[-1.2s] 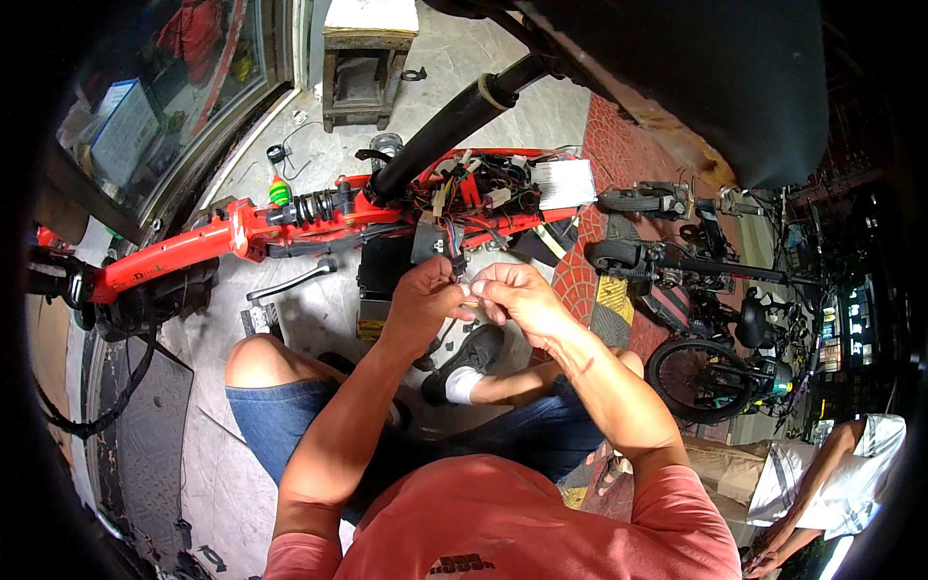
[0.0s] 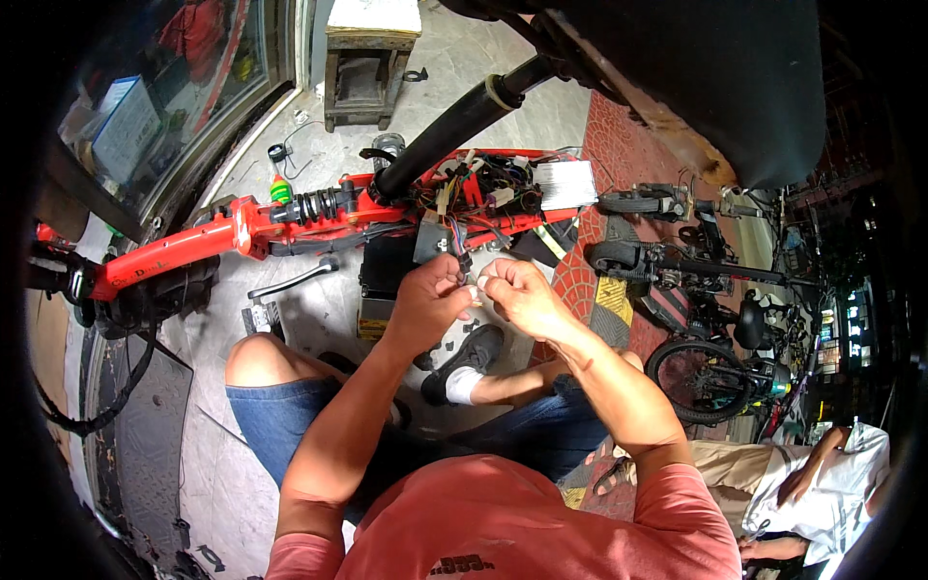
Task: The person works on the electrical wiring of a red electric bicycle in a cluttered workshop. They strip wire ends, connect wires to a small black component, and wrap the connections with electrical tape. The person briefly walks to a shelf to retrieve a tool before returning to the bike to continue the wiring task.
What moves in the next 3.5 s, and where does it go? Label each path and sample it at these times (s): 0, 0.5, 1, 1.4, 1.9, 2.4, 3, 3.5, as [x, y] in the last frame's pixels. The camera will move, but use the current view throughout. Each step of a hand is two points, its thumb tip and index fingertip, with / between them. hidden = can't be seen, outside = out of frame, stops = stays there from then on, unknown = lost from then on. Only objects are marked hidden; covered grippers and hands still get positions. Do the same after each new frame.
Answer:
right hand: [484, 283]/[481, 294] [488, 284]/[491, 293] [491, 277]/[494, 289] [499, 297]/[501, 284] [494, 289]/[496, 297] [494, 298]/[501, 293] [496, 299]/[501, 286] [489, 287]/[486, 299]

